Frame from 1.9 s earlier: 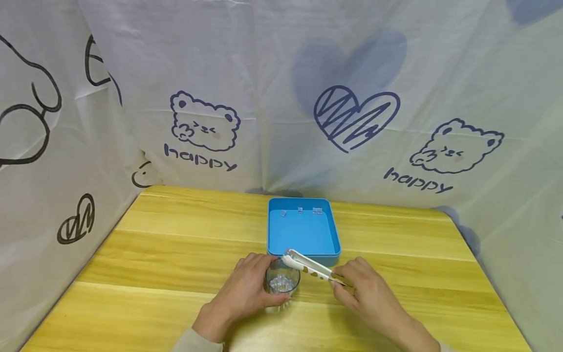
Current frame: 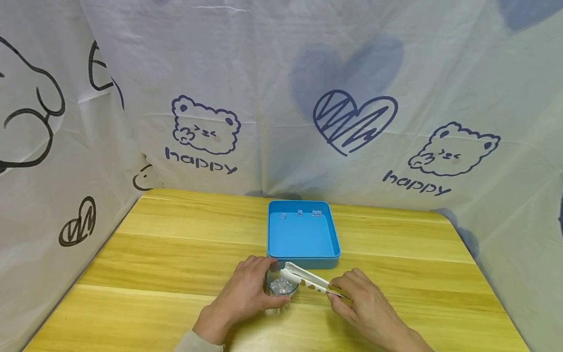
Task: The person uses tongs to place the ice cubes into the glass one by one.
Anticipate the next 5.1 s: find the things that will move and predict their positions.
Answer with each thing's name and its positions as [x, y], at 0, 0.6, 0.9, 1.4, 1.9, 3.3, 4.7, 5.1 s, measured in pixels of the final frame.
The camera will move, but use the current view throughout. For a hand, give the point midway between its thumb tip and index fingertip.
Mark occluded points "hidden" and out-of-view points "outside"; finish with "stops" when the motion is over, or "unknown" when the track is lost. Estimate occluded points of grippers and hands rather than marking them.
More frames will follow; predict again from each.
white and gold tongs: [315, 282] [315, 281] [321, 273] [325, 248] [327, 241] [322, 220] [313, 220] [315, 221]
right hand: [325, 287] [326, 286] [330, 279] [334, 257] [335, 249] [328, 227] [316, 225] [319, 227]

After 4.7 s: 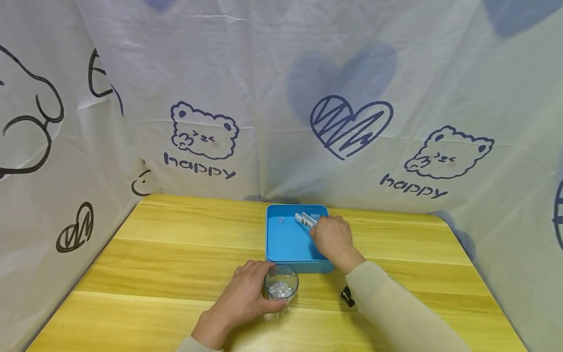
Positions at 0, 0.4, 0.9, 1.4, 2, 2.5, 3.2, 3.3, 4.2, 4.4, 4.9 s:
white and gold tongs: [311, 224] [313, 225] [316, 225] [315, 225] [319, 226] [323, 235] [318, 266] [317, 271] [309, 284] stops
clear ice cube: [299, 216] [299, 216] [302, 216] [302, 216] [303, 217] [303, 223] [289, 251] [287, 257] [278, 271] [278, 273] hidden
right hand: [315, 229] [317, 231] [321, 231] [320, 231] [323, 232] [330, 244] [329, 273] [328, 278] [320, 289] stops

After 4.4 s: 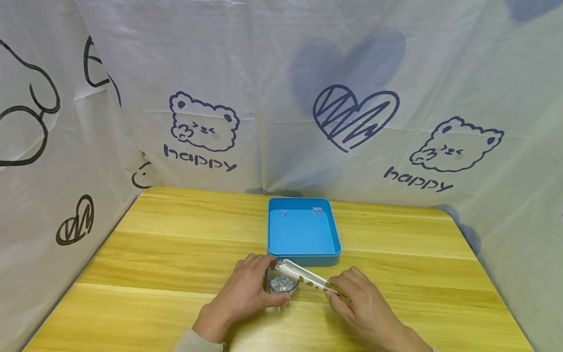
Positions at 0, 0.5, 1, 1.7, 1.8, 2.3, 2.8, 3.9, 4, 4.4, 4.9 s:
white and gold tongs: [311, 279] [311, 279] [311, 278] [314, 272] [316, 268] [321, 238] [321, 225] [314, 220] [312, 219] [307, 218] [302, 218]
right hand: [322, 284] [321, 284] [321, 284] [324, 277] [325, 273] [330, 242] [329, 229] [320, 225] [318, 224] [313, 222] [307, 220]

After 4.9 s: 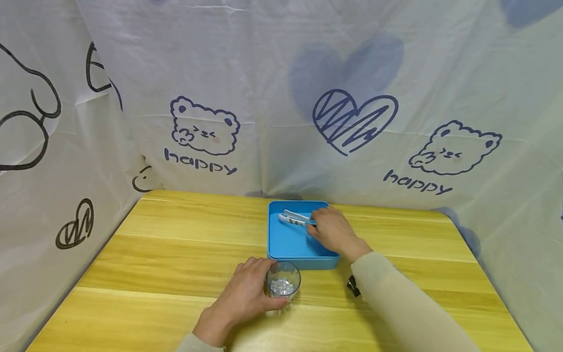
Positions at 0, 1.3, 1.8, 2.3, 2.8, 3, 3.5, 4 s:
white and gold tongs: [303, 221] [311, 225] [318, 234] [319, 256] [314, 277] [313, 281] stops
clear ice cube: [283, 216] [290, 216] [294, 223] [290, 242] [283, 265] [282, 269] stops
right hand: [308, 223] [318, 230] [327, 239] [329, 261] [326, 280] [325, 284] stops

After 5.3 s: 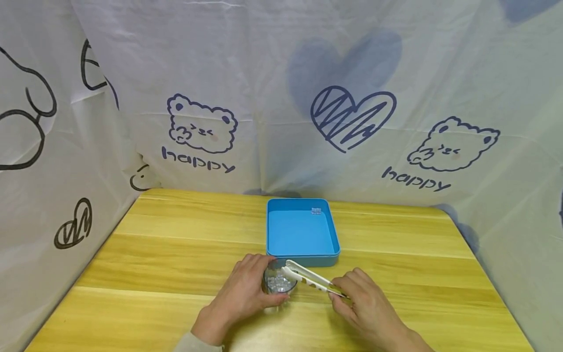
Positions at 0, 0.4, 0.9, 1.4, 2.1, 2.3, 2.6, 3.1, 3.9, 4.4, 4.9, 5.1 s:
white and gold tongs: [316, 281] [316, 279] [323, 252] [327, 224] [330, 217] [328, 216] [327, 216] stops
right hand: [325, 283] [325, 282] [331, 257] [334, 229] [334, 223] [333, 222] stops

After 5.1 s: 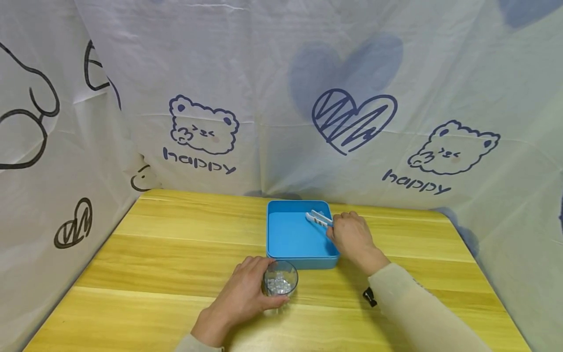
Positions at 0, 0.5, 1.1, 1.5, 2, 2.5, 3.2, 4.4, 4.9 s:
white and gold tongs: [325, 222] [326, 222] [327, 225] [328, 231] [329, 239] [324, 255] [315, 280] [315, 282] [322, 269]
clear ice cube: [310, 214] [308, 215] [307, 215] [307, 220] [306, 225] [296, 240] [282, 266] hidden hidden
right hand: [331, 227] [331, 228] [334, 233] [336, 239] [336, 246] [334, 263] [323, 285] [324, 287] [332, 276]

